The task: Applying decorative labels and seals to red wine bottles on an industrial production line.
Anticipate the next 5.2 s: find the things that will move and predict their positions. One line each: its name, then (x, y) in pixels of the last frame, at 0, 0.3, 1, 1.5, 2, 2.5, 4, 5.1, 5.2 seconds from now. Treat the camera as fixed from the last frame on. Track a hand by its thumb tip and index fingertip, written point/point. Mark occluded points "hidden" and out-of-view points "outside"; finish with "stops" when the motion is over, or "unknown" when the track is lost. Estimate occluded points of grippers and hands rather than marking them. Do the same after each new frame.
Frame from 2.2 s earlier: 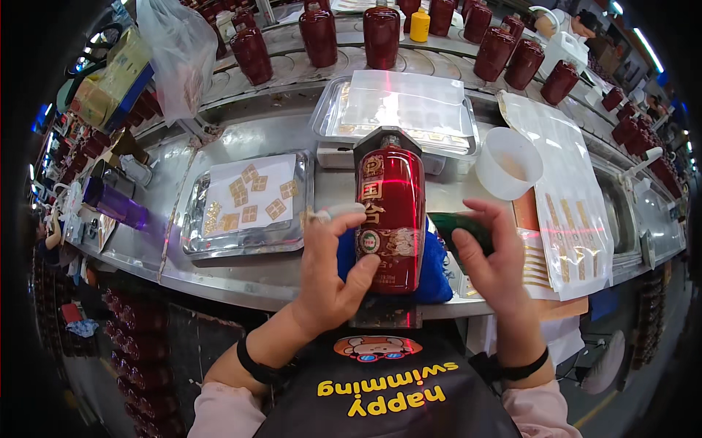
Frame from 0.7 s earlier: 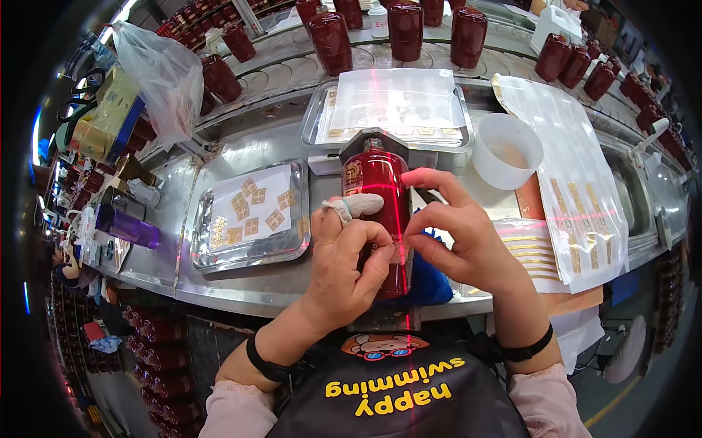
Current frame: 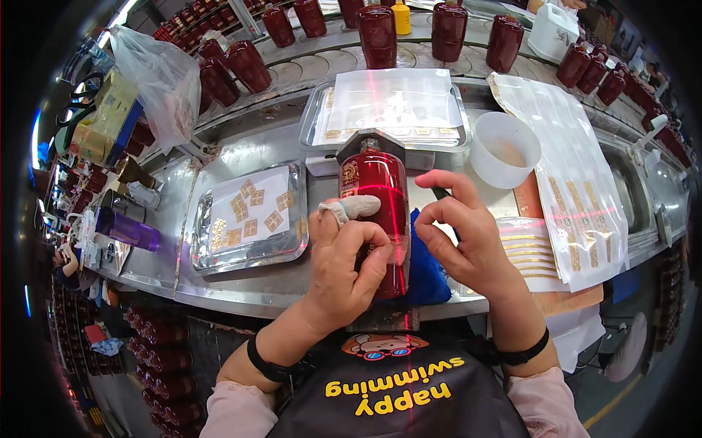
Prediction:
dark green scraper: (441, 195) (441, 216) (458, 230) (437, 249) (442, 251) hidden (435, 256) (433, 251) (443, 239)
left hand: (386, 249)/(381, 240) (397, 272)/(398, 250) (394, 295)/(355, 229) (384, 296)/(339, 231) (382, 289)/(397, 249) (389, 299)/(365, 226) (387, 292)/(375, 245) stops
right hand: (423, 234)/(430, 227) (427, 240)/(429, 244) (459, 224)/(461, 193) (446, 238)/(444, 218) (444, 240)/(446, 217) (413, 280)/(397, 239) (436, 244)/(438, 227) (432, 249)/(437, 233) (438, 244)/(448, 225)

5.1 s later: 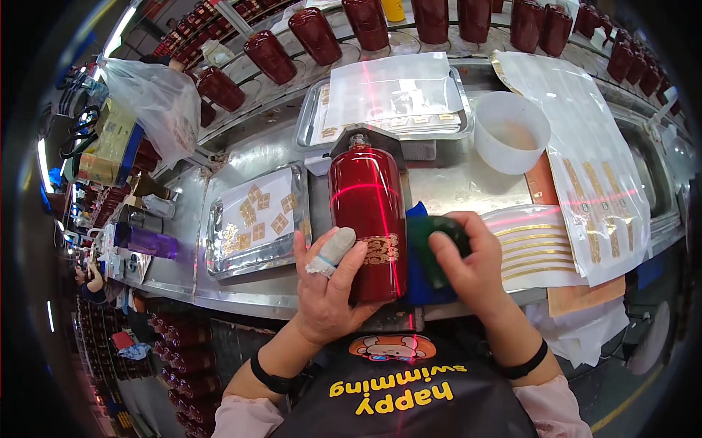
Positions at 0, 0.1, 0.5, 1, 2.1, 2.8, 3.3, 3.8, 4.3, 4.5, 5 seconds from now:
dark green scraper: (435, 247) (446, 234) (389, 259) (413, 213) (422, 205) (388, 268) (410, 223) (399, 321) (384, 236) (417, 251) (404, 287)
left hand: (391, 295)/(366, 247) (390, 293)/(366, 249) (372, 291)/(344, 251) (367, 292)/(341, 251) (362, 292)/(350, 273) (368, 293)/(328, 245) (374, 288)/(324, 231) (382, 291)/(336, 229) (387, 293)/(334, 224) stops
right hand: (434, 245)/(440, 228) (441, 240)/(451, 219) (413, 280)/(396, 270) (411, 246)/(402, 229) (419, 227)/(419, 196) (411, 276)/(390, 261) (411, 245)/(408, 216) (410, 303)/(386, 289) (408, 239)/(381, 222) (426, 276)/(406, 244) (411, 293)/(399, 278)

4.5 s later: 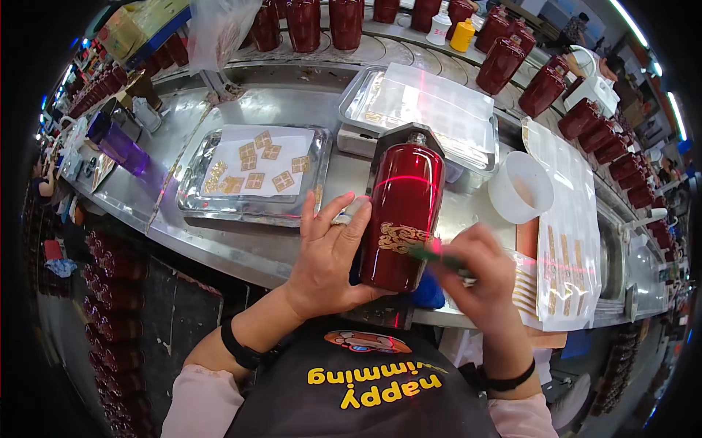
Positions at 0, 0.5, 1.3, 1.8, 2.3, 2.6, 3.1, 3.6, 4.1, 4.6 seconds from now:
dark green scraper: (437, 256) (423, 285) (421, 264) (416, 282) (439, 277) (428, 274) (434, 272) (451, 271) (446, 272) (418, 288)
left hand: (391, 286)/(369, 202) (392, 289)/(369, 204) (391, 286)/(376, 207) (385, 289)/(360, 206) (379, 265)/(360, 201) (383, 264)/(359, 200) (385, 303)/(400, 254) (359, 293)/(389, 281) (377, 298)/(399, 270) (375, 291)/(372, 236)
right hand: (433, 281)/(434, 247) (424, 292)/(425, 275) (432, 281)/(433, 263) (434, 307)/(436, 284) (436, 282)/(443, 270) (430, 268)/(434, 260) (439, 267)/(442, 258) (459, 263)/(456, 256) (453, 263)/(451, 260) (415, 314)/(421, 297)

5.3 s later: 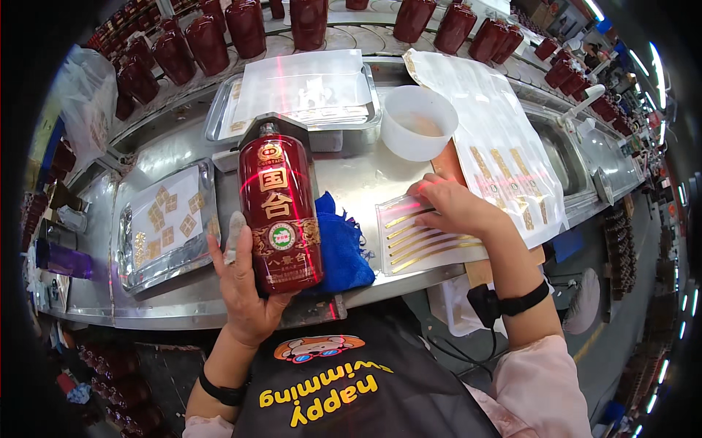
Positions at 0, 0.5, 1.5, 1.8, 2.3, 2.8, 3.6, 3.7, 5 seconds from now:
thin gold decal strip: (422, 212) (427, 213) (380, 198) (231, 332) (200, 334) (205, 324) (215, 315) (217, 315) (216, 308)
left hand: (299, 288)/(244, 231) (298, 290)/(246, 231) (303, 285)/(264, 236) (287, 297)/(261, 251) (272, 284)/(265, 281) (287, 274)/(258, 245) (287, 273)/(257, 243) (287, 273)/(257, 244) (286, 304)/(278, 306)
right hand: (422, 221)/(419, 201) (415, 222)/(415, 195) (412, 200)/(413, 196) (349, 281)/(351, 274) (324, 282)/(329, 273) (326, 276)/(335, 267) (324, 274)/(337, 265) (324, 274)/(337, 265) (319, 277)/(333, 265)

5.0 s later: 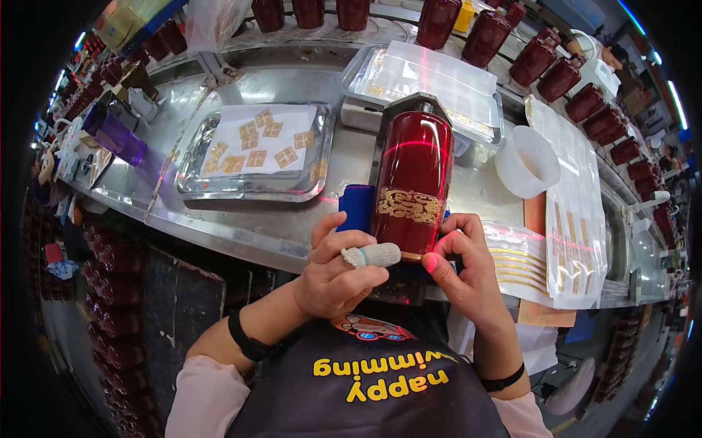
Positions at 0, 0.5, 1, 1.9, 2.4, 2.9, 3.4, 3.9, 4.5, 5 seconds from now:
left hand: (380, 276)/(378, 275) (375, 272)/(383, 279) (377, 278)/(386, 284) (388, 271)/(400, 281) stops
right hand: (423, 262)/(436, 256) (434, 266)/(444, 267) (435, 271)/(446, 267) (439, 271)/(446, 267) (440, 269)/(446, 267) (442, 271)/(451, 266) (442, 271)/(448, 266) (439, 269)/(446, 265) stops

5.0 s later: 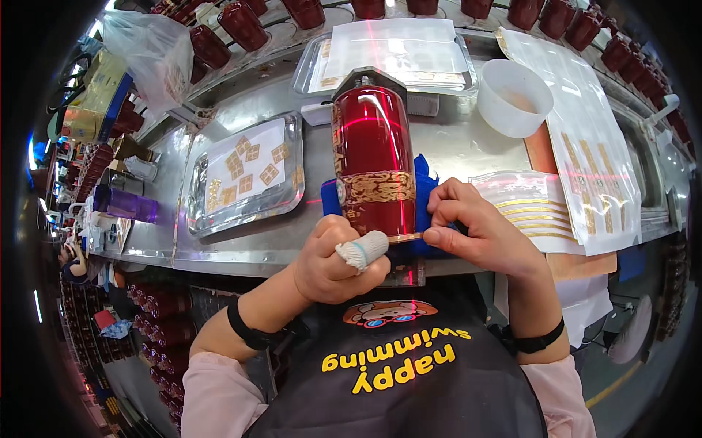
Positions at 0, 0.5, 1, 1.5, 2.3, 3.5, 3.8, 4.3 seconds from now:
left hand: (376, 262)/(386, 267) (374, 262)/(384, 265) (376, 261)/(386, 264) (377, 260)/(390, 263) (369, 262)/(384, 267) (376, 262)/(392, 263) (372, 263)/(383, 262) (391, 238)/(369, 196)

